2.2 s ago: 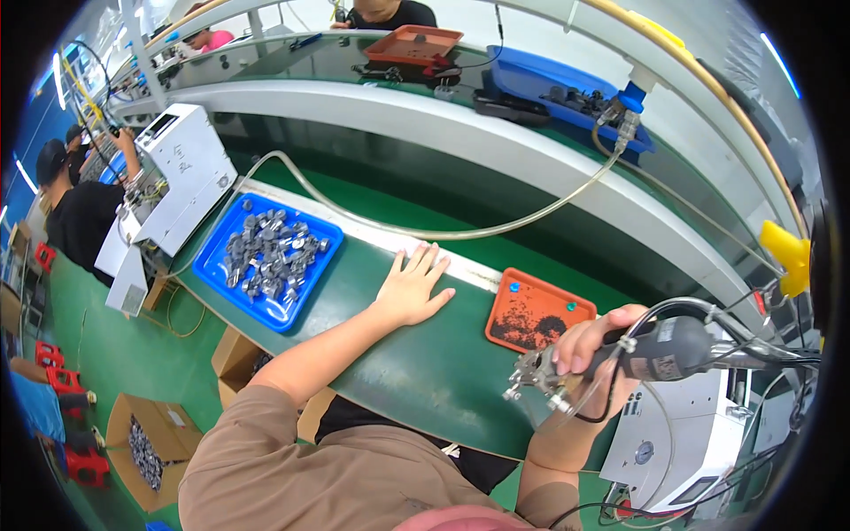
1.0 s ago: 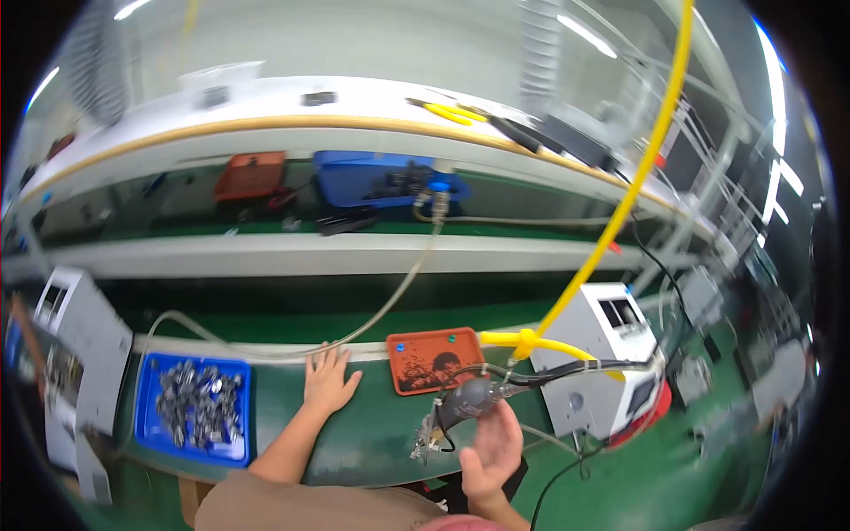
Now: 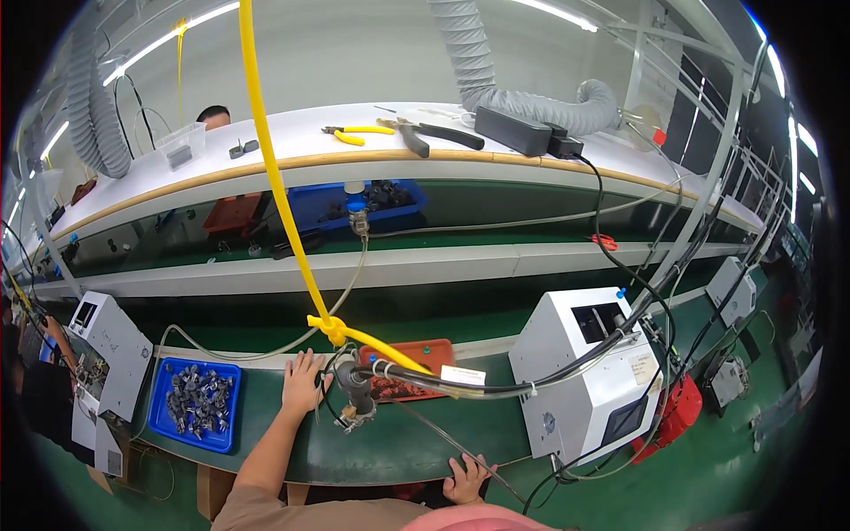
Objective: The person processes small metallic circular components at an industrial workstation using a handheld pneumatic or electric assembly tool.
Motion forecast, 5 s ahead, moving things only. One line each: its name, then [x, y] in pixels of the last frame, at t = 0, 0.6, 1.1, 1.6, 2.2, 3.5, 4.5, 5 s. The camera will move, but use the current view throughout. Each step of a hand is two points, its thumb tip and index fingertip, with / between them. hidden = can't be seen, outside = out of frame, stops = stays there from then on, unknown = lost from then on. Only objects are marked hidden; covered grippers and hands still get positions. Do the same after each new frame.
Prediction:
left hand: [331, 377]/[321, 355] [325, 373]/[316, 356] [314, 373]/[314, 360] [322, 369]/[318, 362] [311, 344]/[302, 351] [335, 386]/[323, 389] [334, 385]/[321, 389] [334, 398]/[320, 402]
right hand: [445, 476]/[449, 462] [454, 473]/[462, 460] [473, 504]/[484, 510] [481, 527]/outside [422, 403]/[426, 390] [396, 99]/[410, 93] [452, 112]/[466, 114] [465, 116]/[473, 116]

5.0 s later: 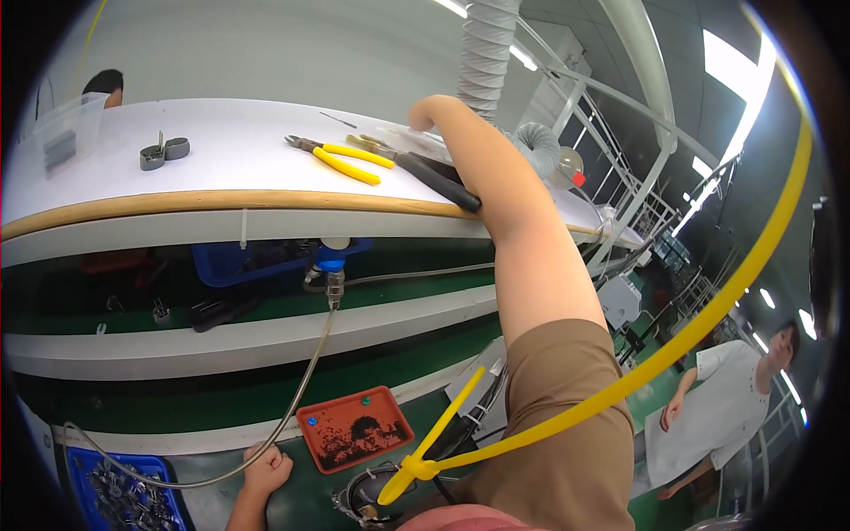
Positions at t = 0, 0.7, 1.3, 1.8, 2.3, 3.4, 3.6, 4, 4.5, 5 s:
grey electric screwdriver with screw feeder: [371, 493] [371, 493] [371, 493] [371, 493] [371, 493] [371, 493] [371, 493] [371, 493] [379, 483] [431, 473]
clear plastic bag of driver bits: [412, 139] [422, 139] [527, 150] [642, 406] [669, 456] [610, 530] stops
small round metal component: hidden hidden hidden hidden hidden hidden hidden [217, 423] [228, 437] [244, 456]
left hand: [283, 458]/[270, 466] [286, 453]/[270, 463] [269, 437]/[257, 445] [284, 401]/[270, 409] [302, 411]/[292, 419] [118, 365]/[120, 359] [161, 376]/[164, 372] [217, 439]/[220, 425] [346, 524]/[368, 486] [405, 509]/[420, 456]
right hand: [411, 130]/[416, 130] [427, 131]/[420, 125] [444, 57]/[431, 57] [674, 391]/[665, 368] [672, 470]/[675, 450] [410, 515]/[419, 521] [393, 508]/[404, 514] [389, 503]/[401, 510] [386, 507]/[397, 516] [394, 506]/[403, 512]

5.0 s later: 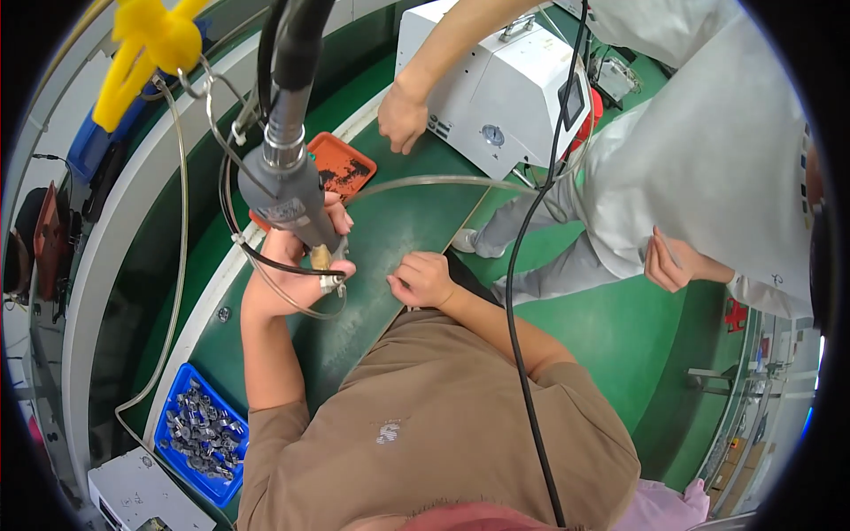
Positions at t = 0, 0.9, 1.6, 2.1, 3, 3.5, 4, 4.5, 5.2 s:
grey electric screwdriver with screw feeder: [295, 202] [265, 161] [297, 178] [266, 179] [298, 168] [289, 129] [247, 133] [227, 152] [188, 178]
left hand: [355, 275]/[333, 194] [324, 254]/[307, 183] [317, 253]/[297, 179] [318, 249]/[307, 172] [358, 253]/[327, 128] [315, 168]/[332, 114] [261, 161]/[281, 107] [233, 178]/[242, 119] [193, 206]/[195, 137]
right hand: [395, 276]/[406, 279] [397, 277]/[408, 280] [397, 282]/[408, 284] [396, 276]/[403, 277] [438, 294]/[440, 285] [437, 291]/[439, 284] [444, 287]/[443, 282] stops

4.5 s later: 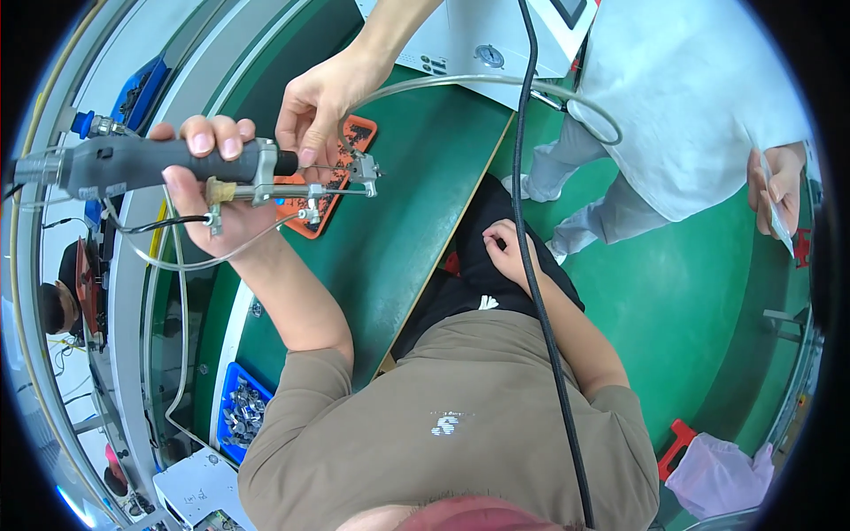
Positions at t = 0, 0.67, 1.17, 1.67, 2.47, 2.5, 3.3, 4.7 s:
grey electric screwdriver with screw feeder: [170, 162] [140, 199] [145, 196] [156, 170] [161, 95] [144, 109] [112, 113] [98, 141]
small round metal component: [196, 367] [196, 367] [196, 367] [196, 367] [196, 367] [196, 367] [187, 335] [183, 379]
left hand: [168, 185]/[164, 130] [142, 222]/[130, 164] [139, 222]/[125, 165] [137, 179]/[138, 116] [194, 125]/[180, 75] [199, 125]/[183, 72] [208, 335]/[199, 317] [157, 252]/[138, 165]
right hand: [490, 239]/[489, 234] [491, 239]/[490, 235] [490, 239]/[490, 234] [492, 242]/[489, 241] [194, 131]/[163, 78] [134, 120]/[121, 65] [79, 144]/[80, 94] [113, 152]/[74, 103]

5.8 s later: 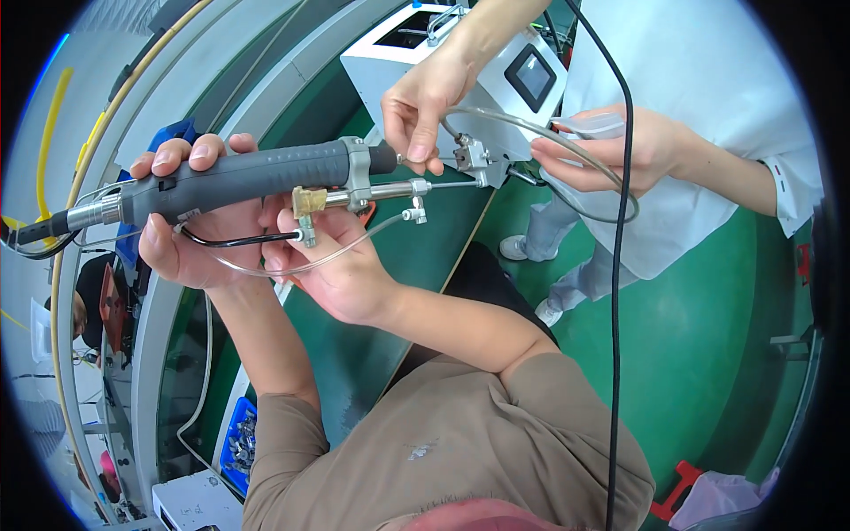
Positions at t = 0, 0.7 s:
grey electric screwdriver with screw feeder: [242, 179] [223, 184]
left hand: [152, 238]/[137, 177] [121, 267]/[111, 209]
right hand: [287, 214]/[267, 192] [227, 211]/[231, 156]

